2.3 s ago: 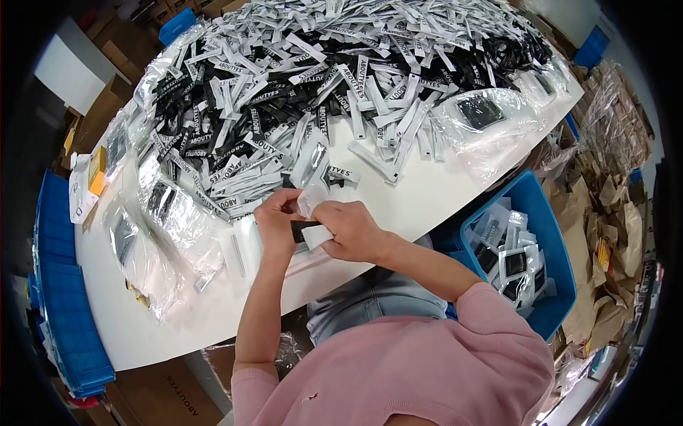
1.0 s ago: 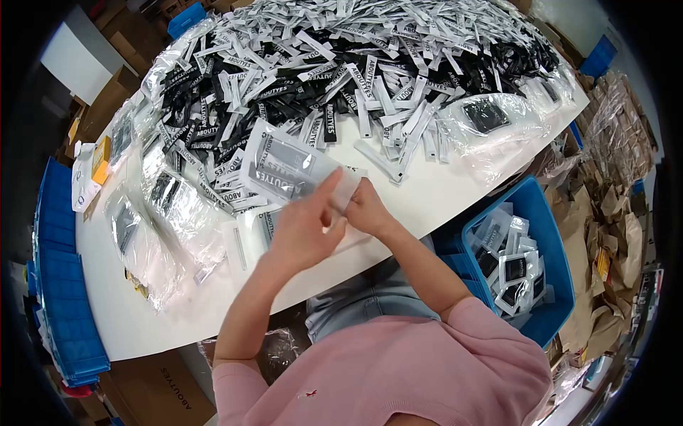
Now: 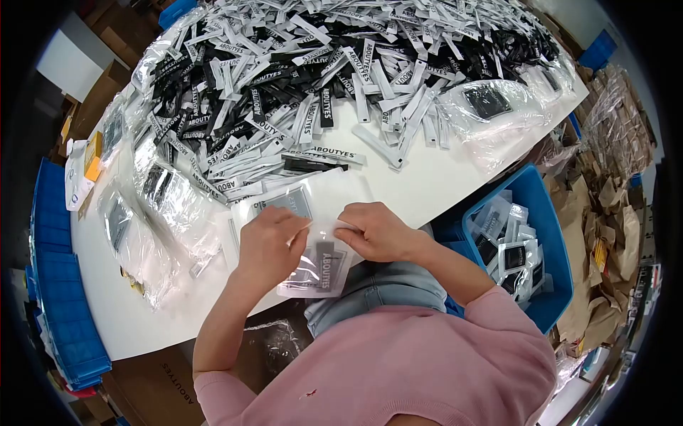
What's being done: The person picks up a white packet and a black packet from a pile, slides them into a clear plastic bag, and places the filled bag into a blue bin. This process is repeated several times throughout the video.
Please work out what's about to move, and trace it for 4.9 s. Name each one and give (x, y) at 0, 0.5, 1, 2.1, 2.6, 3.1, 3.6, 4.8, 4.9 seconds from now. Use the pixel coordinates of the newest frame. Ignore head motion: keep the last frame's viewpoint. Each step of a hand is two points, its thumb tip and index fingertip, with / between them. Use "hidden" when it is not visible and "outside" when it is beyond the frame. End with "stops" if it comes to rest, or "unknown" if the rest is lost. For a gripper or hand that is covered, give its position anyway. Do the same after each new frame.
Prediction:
clear plastic bag with grey label: (316, 256) (495, 244) hidden hidden hidden hidden hidden hidden hidden
clear plastic bag with grey label: (301, 207) (301, 207) (307, 205) (314, 179) (317, 170) (313, 156) (282, 131) (303, 196) (300, 203)
pair of black and white packets: (318, 266) (497, 253) hidden hidden hidden hidden hidden hidden hidden
pair of black and white packets: hidden hidden hidden (361, 158) (319, 208) (316, 205) (328, 159) (289, 201) (277, 211)
left hand: (306, 224)/(304, 225) (293, 231)/(284, 223) (312, 232)/(307, 204) (318, 214)/(337, 187) (319, 206)/(317, 193) (320, 196)/(322, 186) (274, 172)/(291, 134) (279, 188)/(294, 153) (282, 192)/(295, 174)
right hand: (339, 236)/(346, 233) (503, 209)/(505, 201) (347, 125)/(353, 124) (345, 172)/(352, 188) (325, 212)/(330, 200) (327, 209)/(327, 190) (317, 168)/(327, 146) (318, 196)/(310, 189) (320, 191)/(312, 186)

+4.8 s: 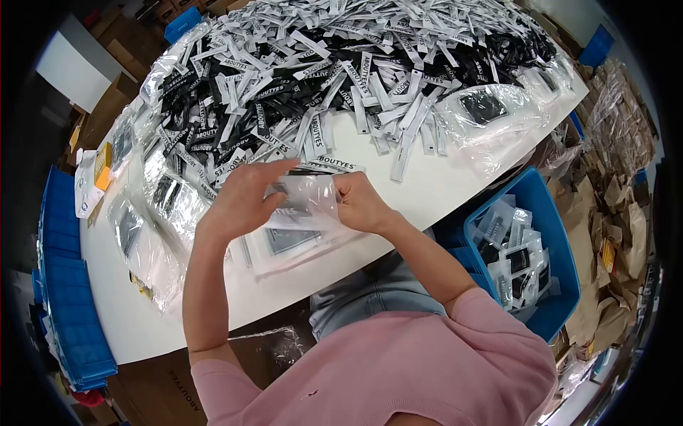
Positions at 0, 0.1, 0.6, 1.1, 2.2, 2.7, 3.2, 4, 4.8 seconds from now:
clear plastic bag with grey label: (301, 202) (298, 209) (301, 239) (318, 264) hidden hidden hidden hidden hidden
clear plastic bag with grey label: (299, 237) (299, 237) (299, 237) (299, 237) (299, 237) (299, 237) (294, 211) (296, 179) (286, 124)
pair of black and white packets: (290, 209) (279, 218) (297, 248) (317, 271) hidden hidden hidden hidden hidden
pair of black and white packets: hidden hidden hidden hidden hidden (319, 146) (368, 183) (332, 193) (321, 184)
left hand: (280, 196)/(293, 164) (282, 200)/(295, 183) (307, 206)/(309, 209) (311, 234)/(310, 233) (309, 251)/(310, 233) (312, 250)/(310, 229) (305, 210)/(304, 204) (322, 203)/(327, 197) (288, 165)/(294, 126)
right hand: (318, 203)/(310, 197) (319, 199)/(312, 194) (318, 208)/(320, 210) (335, 244)/(339, 240) (338, 145)/(341, 137) (324, 158)/(326, 153) (352, 185)/(363, 187) (326, 204)/(335, 203) (317, 188)/(325, 166)

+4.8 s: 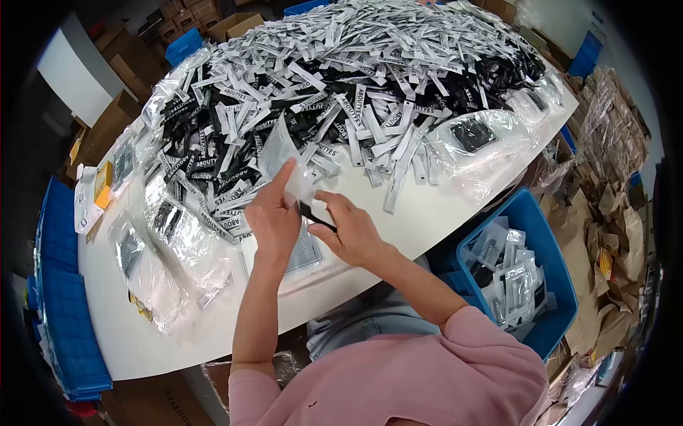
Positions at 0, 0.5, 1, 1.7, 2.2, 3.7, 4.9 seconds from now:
clear plastic bag with grey label: (284, 162) (293, 191) (288, 199) (301, 214) (347, 237) (351, 299) hidden
pair of black and white packets: (317, 218) (295, 207) (278, 201) (289, 209) (322, 210) (347, 297) hidden
left hand: (286, 199)/(291, 163) (315, 232)/(326, 198) (312, 236)/(310, 192) (289, 214)/(292, 203) (352, 230)/(337, 212) (342, 260)/(342, 258) (336, 271)/(329, 225)
right hand: (313, 222)/(320, 200) (320, 218)/(316, 211) (320, 225)/(314, 224) (335, 233)/(335, 227) (364, 239)/(361, 221) (364, 266)/(365, 262) (300, 171)/(300, 147)

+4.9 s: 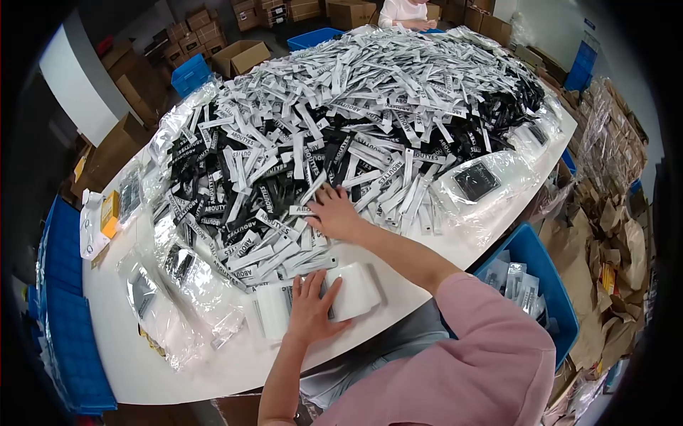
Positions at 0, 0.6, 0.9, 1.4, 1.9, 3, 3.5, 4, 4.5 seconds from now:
clear plastic bag with grey label: (318, 297) (318, 297) (318, 297) (318, 297) (301, 279) (325, 283) stops
pair of black and white packets: hidden hidden hidden (324, 182) (373, 249) (382, 264) (366, 270) (347, 284) (352, 281)
left hand: (346, 320)/(339, 279) (339, 326)/(332, 300) (338, 325)/(330, 302) (339, 324)/(329, 303) (300, 284)/(301, 288) (350, 301)/(347, 278) (351, 294)/(342, 277) (340, 283)/(345, 286) (326, 281)/(339, 284)
right hand: (310, 222)/(309, 198) (358, 187)/(361, 183) (351, 181)/(361, 186) (326, 186)/(330, 182) (359, 249)/(370, 252) (373, 276)/(376, 281) (358, 281)/(364, 284) (342, 295)/(353, 289) (340, 293)/(348, 287)

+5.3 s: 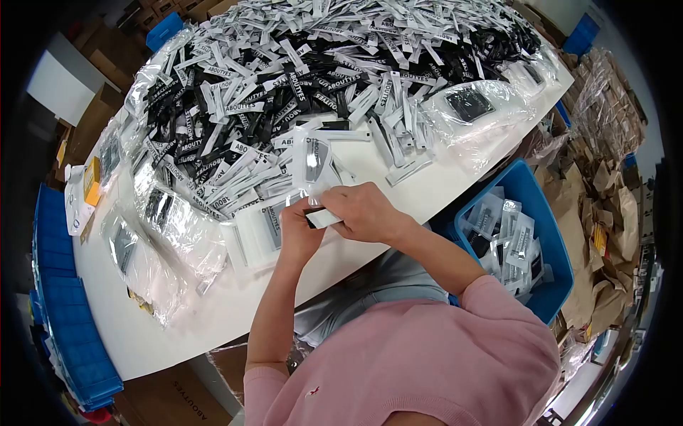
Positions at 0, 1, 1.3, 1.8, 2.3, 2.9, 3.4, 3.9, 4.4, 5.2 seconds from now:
clear plastic bag with grey label: (312, 170) (287, 147) (284, 159) (285, 167) (293, 224) (307, 248) (431, 243) (516, 230) hidden hidden
clear plastic bag with grey label: (267, 230) (267, 230) (267, 230) (267, 230) (267, 230) (267, 230) (267, 230) (267, 230) (267, 230) (278, 188)
pair of black and white packets: (322, 218) (301, 173) (295, 174) (276, 168) (280, 235) (301, 258) (431, 250) hidden hidden hidden
pair of black and white packets: hidden hidden hidden hidden hidden hidden hidden hidden (290, 128) (341, 158)
left hand: (329, 212)/(327, 205) (304, 190)/(308, 152) (304, 197)/(309, 159) (313, 204)/(306, 158) (297, 203)/(299, 191) (293, 211)/(292, 216) (322, 233)/(303, 239) (330, 240)/(322, 206) (312, 251)/(302, 222) (274, 215)/(278, 220)
right hand: (333, 215)/(330, 199) (308, 188)/(302, 194) (312, 196)/(309, 190) (315, 187)/(315, 184) (319, 196)/(310, 198) (335, 222)/(343, 221) (446, 213)/(445, 212) (342, 142)/(333, 133) (310, 140)/(309, 131) (325, 163)/(334, 170)

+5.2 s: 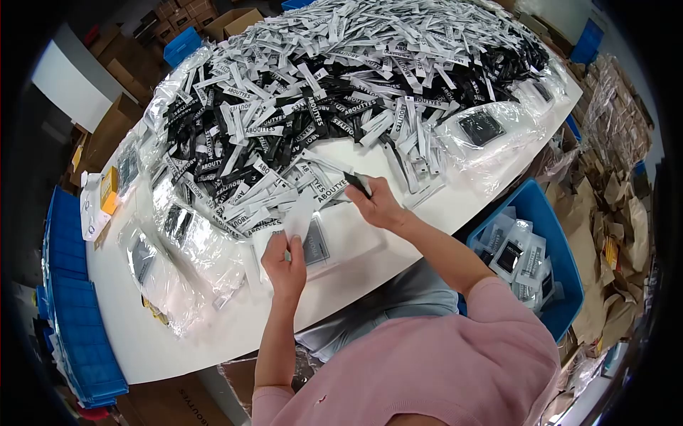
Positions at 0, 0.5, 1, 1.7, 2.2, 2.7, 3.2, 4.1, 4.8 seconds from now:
clear plastic bag with grey label: (300, 216) (311, 227) (319, 201) (327, 198) (331, 193) (334, 192) (299, 170) (299, 198) (309, 251)
pair of black and white packets: (357, 185) (344, 209) (327, 246) (323, 238) (334, 236) (316, 246) (317, 213) (293, 204) (302, 258)
left hand: (293, 238)/(297, 242) (339, 248)/(333, 229) (328, 250)/(325, 236) (322, 237)/(330, 228) (328, 228)/(328, 218) (314, 217)/(314, 198) (299, 215)/(307, 181) (326, 239)/(318, 195) (305, 234)/(311, 221)
right hand: (343, 190)/(351, 196) (336, 227)/(341, 226) (342, 250)/(326, 234) (337, 246)/(340, 229) (330, 247)/(334, 229) (324, 251)/(325, 234) (314, 218)/(311, 211) (327, 221)/(324, 218) (334, 218)/(329, 223)

